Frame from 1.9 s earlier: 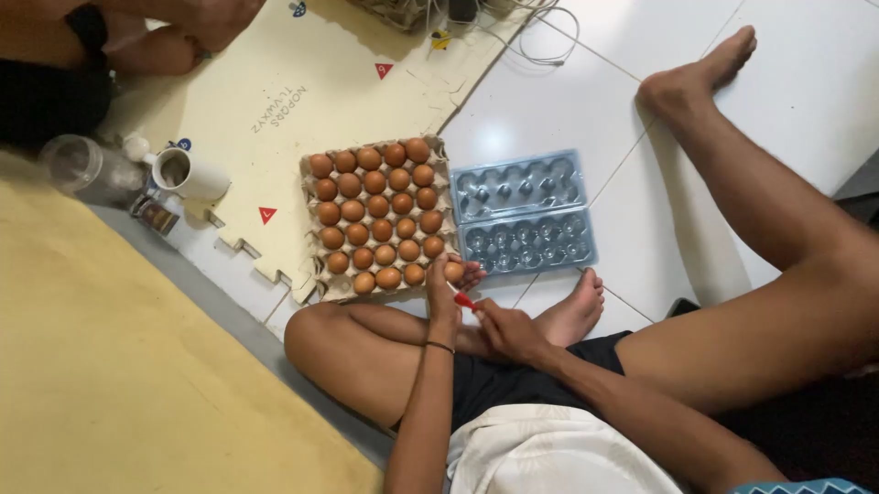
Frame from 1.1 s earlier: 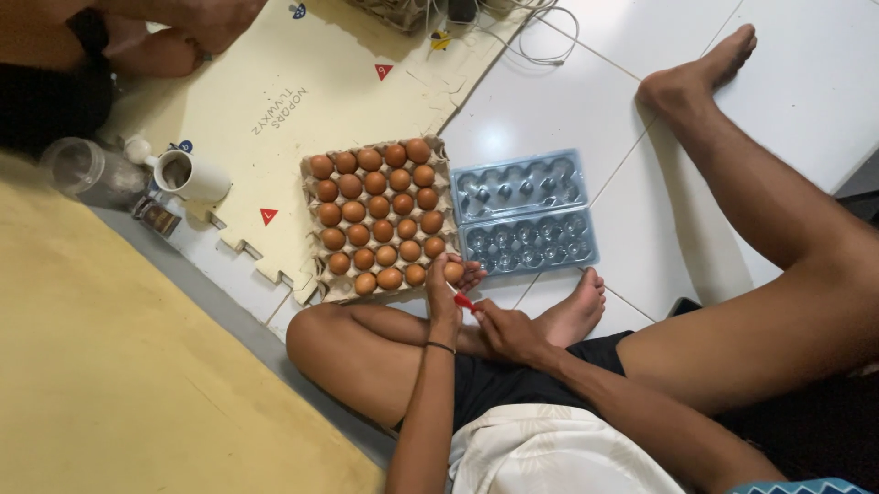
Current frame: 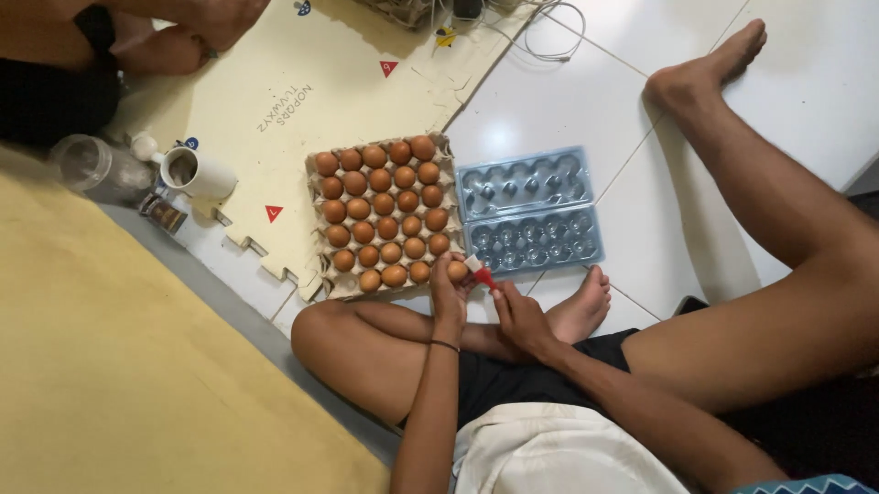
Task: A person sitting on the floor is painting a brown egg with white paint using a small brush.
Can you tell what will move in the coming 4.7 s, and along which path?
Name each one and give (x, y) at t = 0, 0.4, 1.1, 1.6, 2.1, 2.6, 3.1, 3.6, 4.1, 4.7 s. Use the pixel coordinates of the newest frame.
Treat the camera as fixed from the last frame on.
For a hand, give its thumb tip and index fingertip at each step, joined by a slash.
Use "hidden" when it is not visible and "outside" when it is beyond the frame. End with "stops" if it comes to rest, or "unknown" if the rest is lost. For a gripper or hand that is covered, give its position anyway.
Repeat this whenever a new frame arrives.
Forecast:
red brush with white bristles: (488, 280) (475, 299) (473, 303) (473, 302) (478, 298) (475, 298) (479, 301) (478, 302) (481, 300) (491, 286)
right hand: (495, 295)/(494, 297) (482, 311)/(483, 307) (483, 314)/(482, 311) (485, 314)/(483, 310) (486, 315)/(489, 313) (484, 310)/(480, 303) (487, 316)/(490, 309) (485, 313)/(483, 310) (490, 314)/(486, 304) (502, 301)/(494, 291)

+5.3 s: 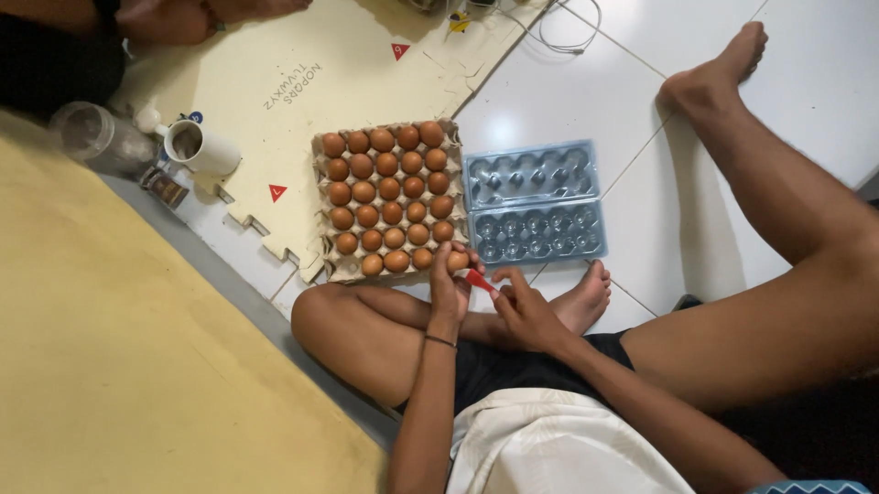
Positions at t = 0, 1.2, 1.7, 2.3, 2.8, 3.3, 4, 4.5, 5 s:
red brush with white bristles: (485, 285) (692, 137) (679, 138) (663, 138) (635, 225) (607, 247) (601, 254) (593, 255) (610, 237)
brown egg: (457, 261) (491, 237) (476, 243) (476, 243) (476, 243) hidden hidden hidden hidden
brown egg: (371, 265) (371, 265) (371, 265) (368, 270) (391, 247) hidden hidden hidden hidden
left hand: (446, 243)/(458, 250) (503, 240)/(490, 220) (459, 239)/(452, 231) (373, 265)/(369, 254) (378, 234)/(386, 197) (441, 238)/(483, 211) (454, 229)/(487, 209) (460, 219)/(486, 212) (466, 230)/(492, 207)
right hand: (496, 296)/(493, 280) (685, 120)/(659, 118) unknown

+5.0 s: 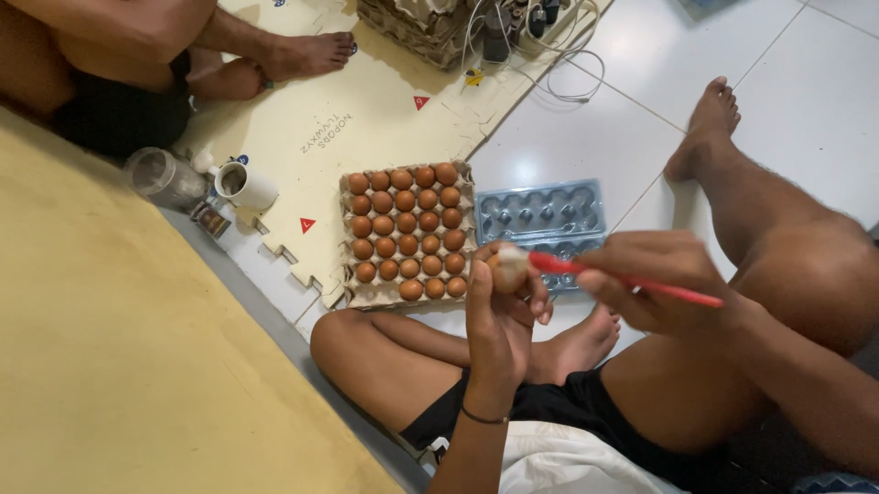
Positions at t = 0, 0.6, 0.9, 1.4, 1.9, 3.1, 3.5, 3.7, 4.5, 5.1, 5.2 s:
red brush with white bristles: (611, 277) (596, 289) (594, 300) (598, 301) (612, 286) (613, 279) (598, 299) (601, 298) (594, 304) (604, 279) (606, 279)
brown egg: (507, 270) (501, 272) (501, 279) (493, 280) (496, 287) (488, 286) (499, 287) stops
left hand: (479, 268)/(503, 247) (475, 272)/(499, 247) (479, 278)/(498, 250) (463, 276)/(496, 255) (464, 279)/(497, 257) (461, 275)/(493, 257) (468, 278)/(504, 261) stops
right hand: (580, 285)/(576, 274) (574, 298)/(572, 293) (572, 310)/(574, 309) (575, 311)/(575, 311) (582, 305)/(582, 307) (582, 302)/(582, 299) (577, 311)/(575, 303) (578, 306)/(577, 299) (577, 312)/(575, 309) (582, 292)/(580, 290) (582, 301)/(578, 298)

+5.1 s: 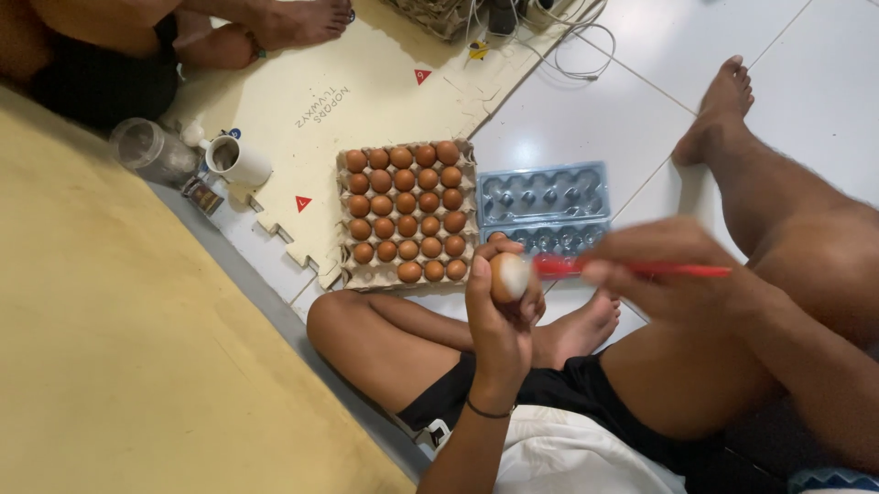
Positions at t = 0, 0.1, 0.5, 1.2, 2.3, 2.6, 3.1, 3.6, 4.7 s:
red brush with white bristles: (615, 269) (618, 269) (614, 278) (606, 288) (605, 299) (600, 295) (599, 293) (600, 286) (607, 295)
right hand: (593, 282)/(590, 279) (592, 290)/(588, 288) (589, 288)/(587, 284) (581, 304)/(577, 306) (580, 306)/(582, 306) (577, 304)/(575, 301) (577, 304)/(576, 300) (576, 302)/(574, 299) (585, 307)/(585, 308)

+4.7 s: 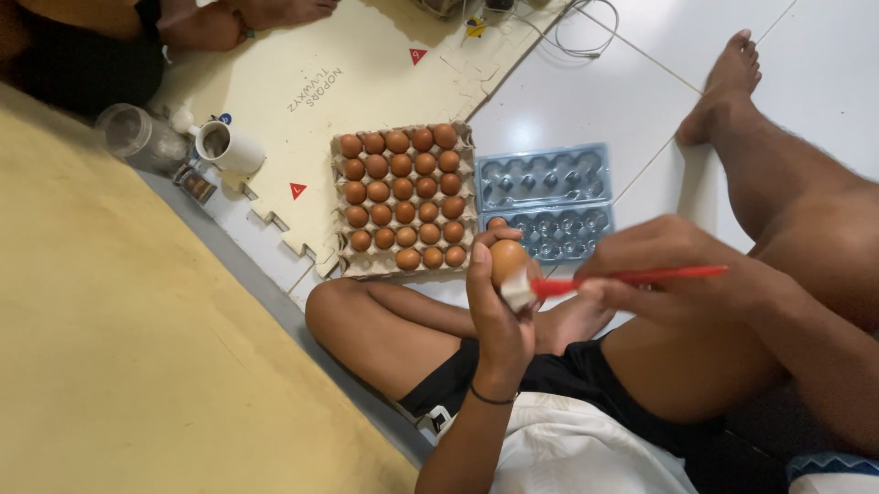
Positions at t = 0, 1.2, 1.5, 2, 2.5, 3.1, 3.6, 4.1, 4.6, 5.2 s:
red brush with white bristles: (614, 280) (617, 258) (619, 253) (608, 277) (614, 267) stops
right hand: (591, 292)/(590, 293) (590, 275)/(587, 269) (588, 271)/(589, 264) (586, 295)/(582, 290) (587, 281)/(587, 275) (587, 280)/(585, 273) (588, 276)/(586, 270) (587, 275)/(588, 266) (588, 276)/(583, 264) (588, 270)/(598, 264)

